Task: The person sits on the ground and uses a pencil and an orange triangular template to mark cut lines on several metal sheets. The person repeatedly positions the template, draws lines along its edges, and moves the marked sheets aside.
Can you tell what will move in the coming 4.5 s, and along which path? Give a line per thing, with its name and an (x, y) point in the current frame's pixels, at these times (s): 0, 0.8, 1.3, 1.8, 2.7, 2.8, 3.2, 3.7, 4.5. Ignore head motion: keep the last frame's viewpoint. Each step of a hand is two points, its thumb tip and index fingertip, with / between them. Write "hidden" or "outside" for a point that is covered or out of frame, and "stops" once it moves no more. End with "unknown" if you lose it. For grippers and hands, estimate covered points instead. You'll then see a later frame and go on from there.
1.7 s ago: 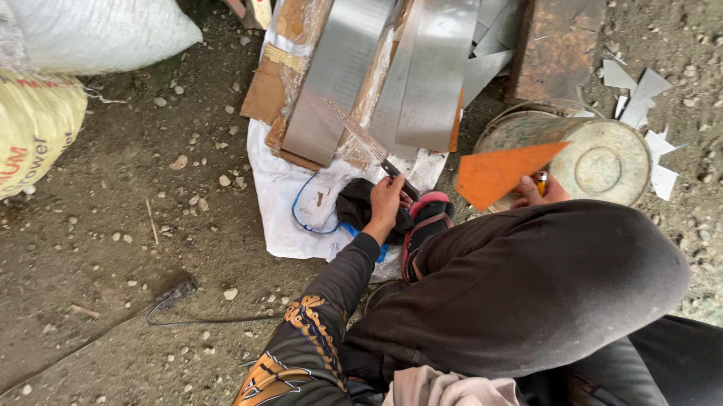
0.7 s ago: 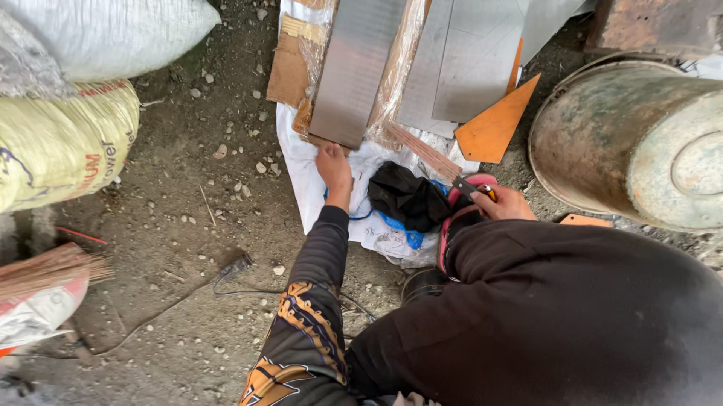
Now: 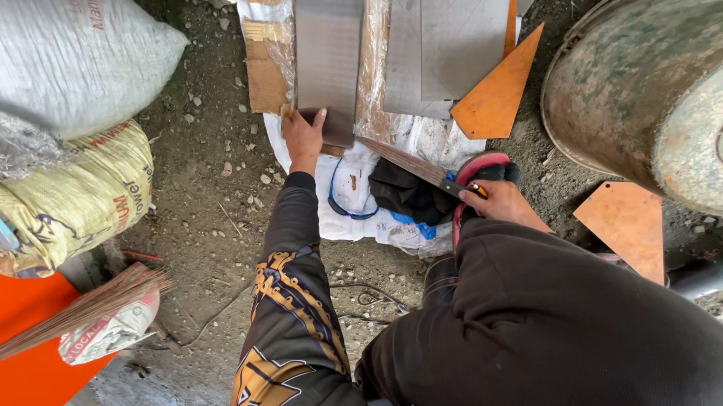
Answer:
black-handled knife: (420, 170) (418, 174) (420, 177) (411, 179) (406, 180) stops
yellow pencil: (479, 191) (478, 196) (481, 201) (471, 201) (465, 198) stops
left hand: (324, 112)/(297, 114) (353, 116)/(303, 73) (344, 116)/(294, 68) (341, 114)/(297, 77) (338, 115)/(294, 79) (338, 115)/(293, 78) (338, 116)/(294, 78) (305, 121)/(278, 109) (346, 167)/(349, 167)
right hand: (462, 194)/(472, 203) (461, 200)/(467, 203) (464, 204)/(469, 205) (455, 204)/(462, 206) (449, 203)/(457, 206) stops

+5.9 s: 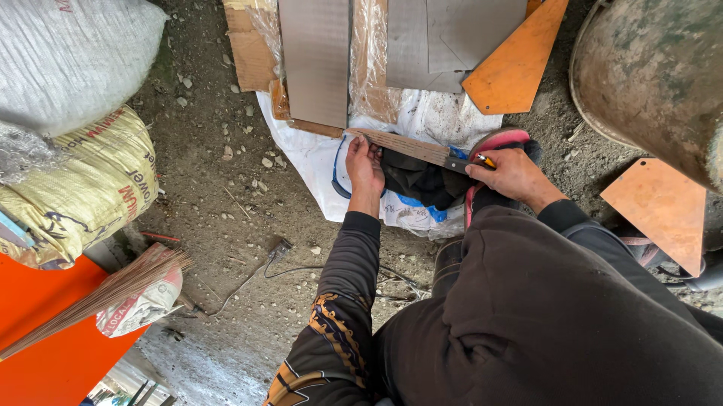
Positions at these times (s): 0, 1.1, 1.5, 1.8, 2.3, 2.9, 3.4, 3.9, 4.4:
black-handled knife: (418, 150) (406, 154) (415, 131) (392, 103) (454, 79) (460, 146) stops
yellow pencil: (487, 161) (471, 168) (482, 159) (471, 117) (654, 127) outside outside outside outside
orange triangular template: (660, 206) (660, 206) (660, 206) (660, 206) (660, 206) (660, 206) (660, 206) (660, 206) outside
long rectangular metal sheet: (315, 54) (305, 59) (277, 53) (263, 38) outside hidden hidden hidden hidden
left hand: (359, 122)/(361, 122) (307, 147)/(332, 132) (269, 131)/(281, 120) (248, 120)/(250, 102) (165, 188)/(179, 174) (549, 334)/(562, 261) (643, 202)/(638, 192) (705, 302)/(647, 292) (672, 200)/(628, 171)
right hand: (469, 171)/(477, 169) (455, 176)/(462, 169) (464, 164)/(470, 163) (452, 132)/(468, 109) (619, 143)/(619, 116) outside outside outside outside

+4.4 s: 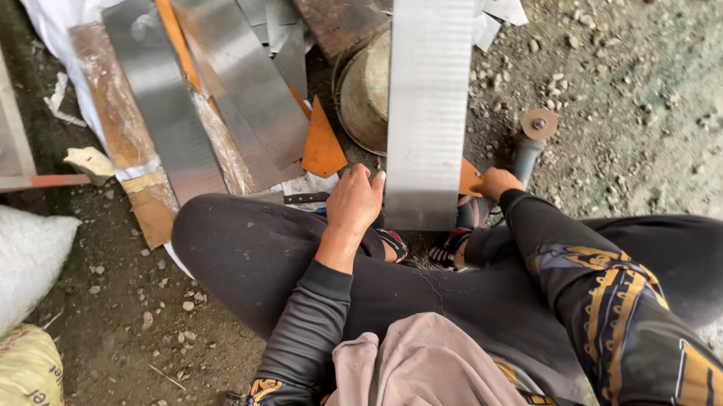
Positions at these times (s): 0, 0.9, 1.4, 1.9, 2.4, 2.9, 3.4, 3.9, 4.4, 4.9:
yellow pencil: (505, 163) (564, 152) (618, 106) (556, 182) (582, 116) (512, 185) (530, 167) (481, 156) (457, 147) (460, 146)
orange triangular template: (322, 144) (322, 144) (322, 144) (337, 126) (330, 110) (438, 166) (475, 143) (437, 156) (430, 152) (428, 140)
orange triangular template: (470, 178) (479, 178) (539, 73) (518, 128) (507, 134) stops
long rectangular metal sheet: (428, 99) (428, 99) (428, 99) (428, 99) (428, 99) (428, 99) (438, 60) (446, 41) (446, 44) (441, 47)
left hand: (382, 176)/(366, 178) (373, 149)/(370, 148) (331, 129)/(333, 136) (342, 138)/(319, 129) (321, 114)/(317, 116) (413, 170)/(414, 167) (411, 180)/(408, 187) (410, 154)/(411, 160) (412, 179)/(412, 184) (413, 168)/(414, 169)
right hand: (471, 188)/(490, 183) (544, 147)/(542, 142) (593, 105)/(599, 111) (539, 142)/(537, 148) (558, 105)/(565, 98) (471, 166)/(471, 163) (504, 142)/(508, 141) (460, 154)/(466, 148) (440, 162)/(459, 141) (441, 158)/(454, 126)

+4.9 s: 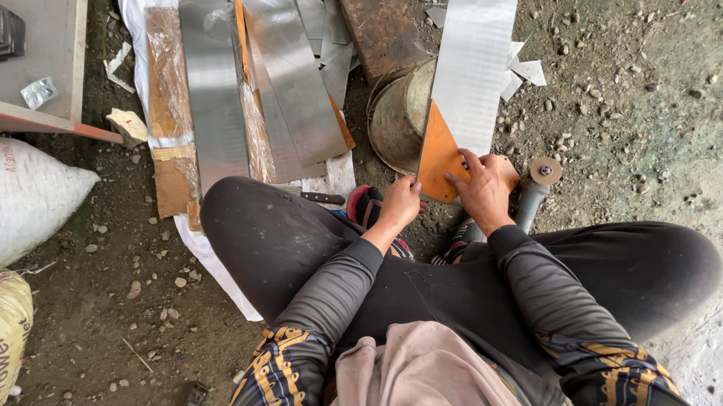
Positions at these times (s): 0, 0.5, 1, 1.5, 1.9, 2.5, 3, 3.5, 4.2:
long rectangular metal sheet: (471, 73) (468, 75) (462, 88) stops
left hand: (420, 183)/(421, 185) (419, 185)/(418, 159) stops

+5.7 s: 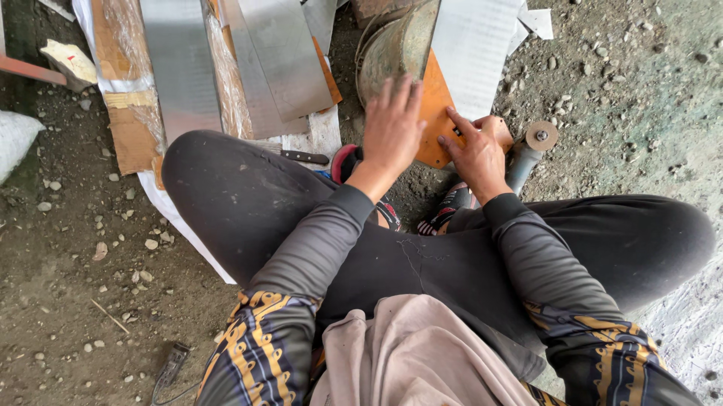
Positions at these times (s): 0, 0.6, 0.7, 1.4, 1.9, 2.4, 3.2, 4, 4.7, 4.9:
yellow pencil: (458, 132) (455, 132) (459, 131) (467, 72) (456, 75) (500, 174) (479, 185) (451, 203) stops
orange triangular template: (436, 113) (438, 118) (439, 121) (437, 133) (439, 132) (442, 133) (445, 134) stops
left hand: (424, 123)/(417, 81) (431, 114)/(427, 79) (426, 117)/(421, 96) (422, 121)/(415, 104) (423, 121)/(416, 102) (426, 125)/(422, 92) stops
right hand: (441, 140)/(451, 108) (439, 142)/(448, 112) (447, 135)/(454, 103) (465, 72)/(463, 64) (454, 80)/(452, 70) (497, 174)/(495, 168) (472, 187)/(477, 180) (445, 207)/(447, 195) (443, 204)/(445, 196) (440, 208)/(441, 198)

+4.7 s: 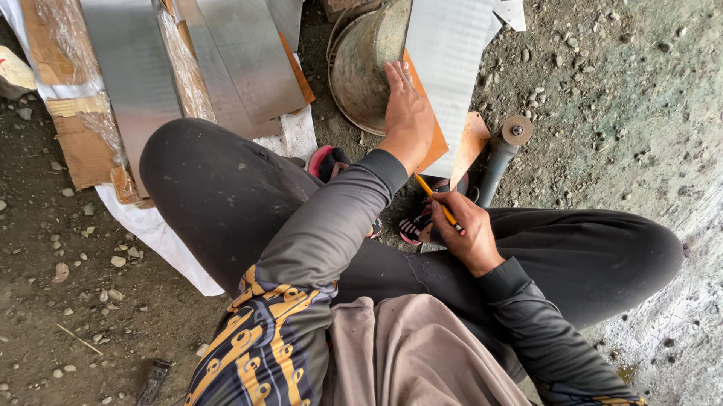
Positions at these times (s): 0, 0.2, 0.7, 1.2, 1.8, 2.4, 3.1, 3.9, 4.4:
yellow pencil: (439, 203) (436, 204) (406, 208) (452, 195) (442, 200) (444, 195) (477, 186) (499, 171) (466, 167)
orange triangular template: (430, 126) (432, 126) (429, 128) (419, 133) (395, 132) (375, 82) (446, 130) (507, 110) (434, 108)
long rectangular metal sheet: (445, 54) (445, 54) (445, 54) (453, 55) (451, 33) (442, 52) (463, 60) stops
left hand: (418, 118)/(408, 83) (418, 118)/(409, 84) (417, 117)/(408, 83) (402, 147)/(402, 87) (391, 136)/(371, 132) (362, 90)/(354, 93) (423, 131)/(432, 121) (453, 235)/(449, 217) (448, 259)/(429, 258)
right hand: (434, 206)/(435, 197) (431, 210)/(431, 200) (394, 200)/(395, 191) (447, 168)/(441, 162) (432, 170)/(429, 163) (426, 172)/(422, 170) (473, 140)/(460, 149) (512, 129)/(511, 137) (452, 132)/(449, 131)

